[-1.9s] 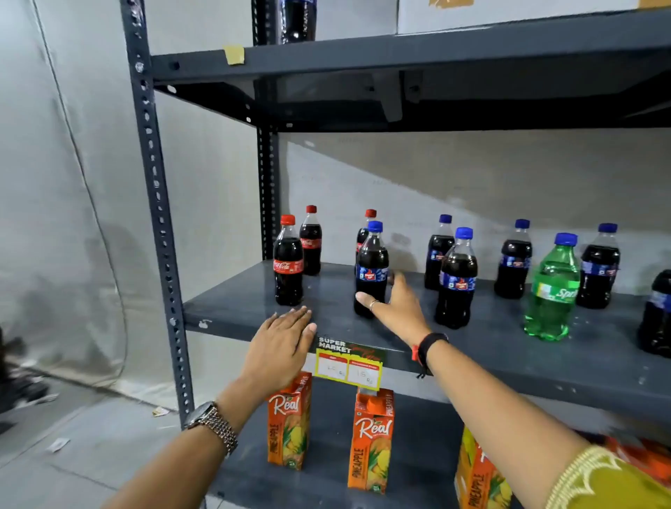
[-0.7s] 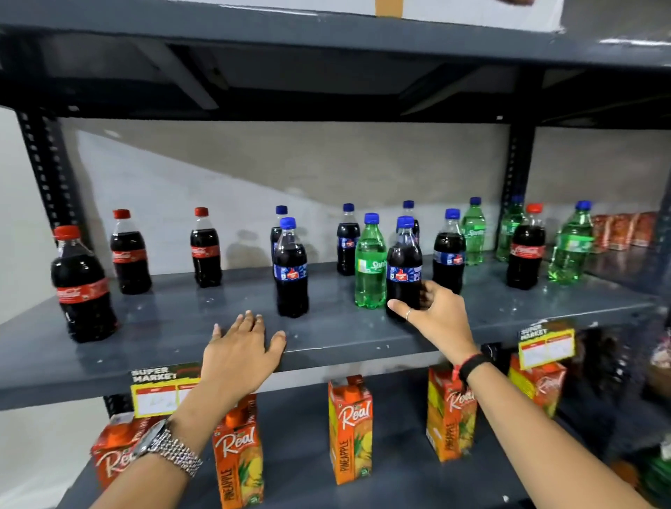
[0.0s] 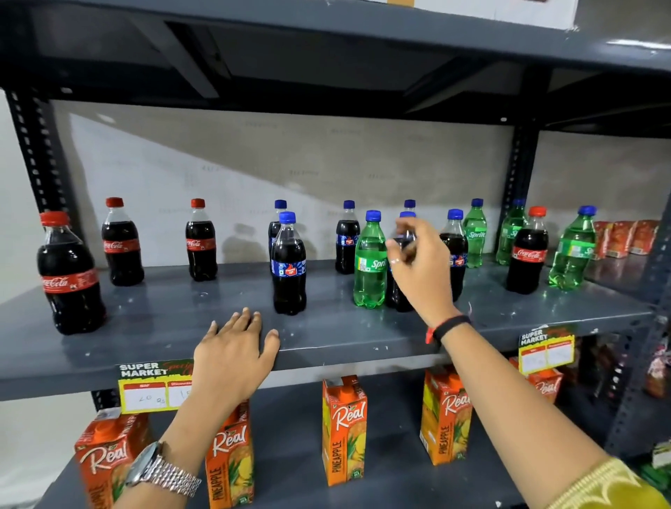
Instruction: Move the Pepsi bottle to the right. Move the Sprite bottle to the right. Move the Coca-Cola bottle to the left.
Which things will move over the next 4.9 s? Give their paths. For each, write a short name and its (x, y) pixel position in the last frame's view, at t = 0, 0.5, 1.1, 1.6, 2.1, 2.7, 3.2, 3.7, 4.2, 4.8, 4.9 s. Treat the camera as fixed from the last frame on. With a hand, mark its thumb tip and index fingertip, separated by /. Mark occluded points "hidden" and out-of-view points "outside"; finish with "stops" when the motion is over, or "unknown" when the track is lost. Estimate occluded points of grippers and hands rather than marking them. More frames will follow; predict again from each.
green Sprite bottle: (370, 261) (361, 263) (495, 262) (500, 257) (494, 258) stops
red-capped Coca-Cola bottle: (528, 251) (528, 251) (528, 251) (528, 251) (537, 252) (557, 260) (366, 258) (146, 272) (156, 276) (171, 275) (169, 274)
left hand: (271, 329)/(256, 309) (272, 333)/(260, 327) (380, 328)/(369, 334) (393, 326)/(375, 326) (390, 326)/(376, 326) (386, 329)/(371, 329) (185, 346)/(193, 327) (48, 368)/(79, 347) (31, 340)/(45, 320) (89, 318)/(76, 302) (87, 319)/(77, 302)
right hand: (388, 239)/(396, 218) (348, 229)/(358, 215) (497, 218)/(497, 212) (497, 222)/(501, 216) (519, 253)/(530, 240) (530, 268)/(542, 261) (333, 277)/(355, 255) (127, 291)/(160, 271) (136, 302)/(181, 273) (150, 322)/(195, 291) (150, 322)/(192, 292)

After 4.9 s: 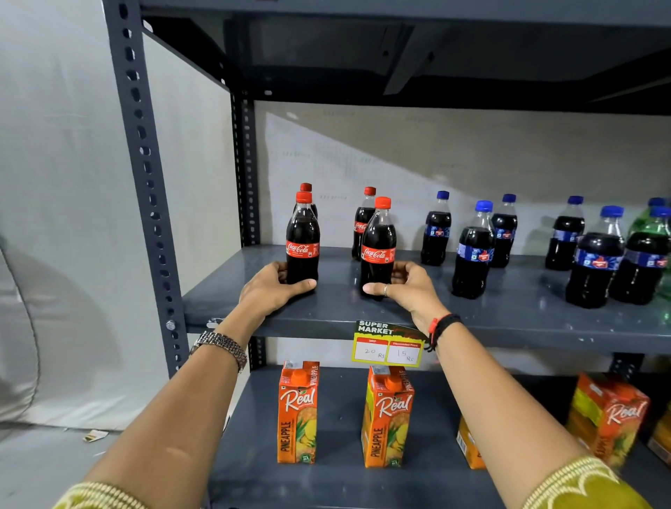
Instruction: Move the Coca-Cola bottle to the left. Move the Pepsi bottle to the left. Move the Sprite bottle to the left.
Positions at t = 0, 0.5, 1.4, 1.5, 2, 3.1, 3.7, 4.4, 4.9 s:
blue-capped cola bottle: (598, 258) (598, 258) (598, 258) (598, 258) (598, 258) (550, 256) stops
blue-capped cola bottle: (475, 251) (475, 251) (475, 251) (475, 251) (475, 251) (459, 252) (455, 252) (473, 252) (468, 252)
left hand: (320, 281)/(294, 268) (319, 280)/(293, 269) (295, 272)/(282, 252) (286, 262)/(276, 247) (445, 255)/(446, 243) (475, 291)/(447, 272) (466, 289)/(446, 270) (489, 273)/(462, 242) (628, 283)/(628, 266)
right hand: (362, 290)/(384, 268) (367, 287)/(380, 264) (381, 280)/(392, 264) (415, 270)/(420, 258) (593, 274)/(590, 268) (557, 295)/(552, 269) (553, 296)/(550, 273) (586, 265)/(584, 256) outside

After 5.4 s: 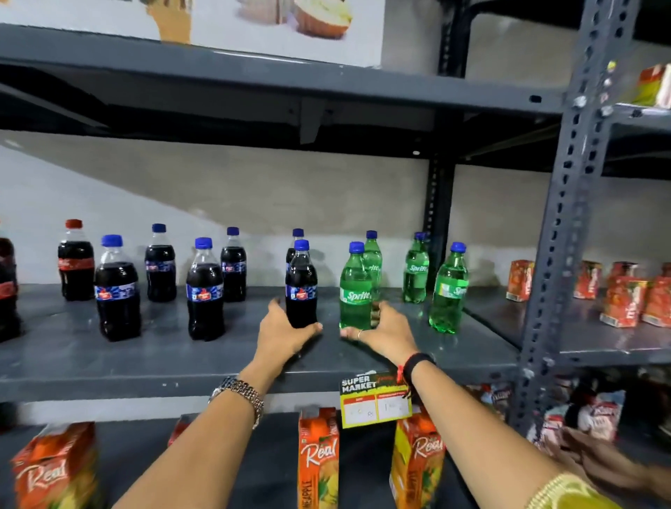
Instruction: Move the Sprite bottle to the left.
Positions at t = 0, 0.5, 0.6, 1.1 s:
green Sprite bottle: (355, 291) (388, 287) (390, 288) (384, 288)
left hand: (320, 324)/(279, 301) (310, 323)/(293, 305) stops
right hand: (338, 331)/(359, 311) (377, 325)/(398, 306) stops

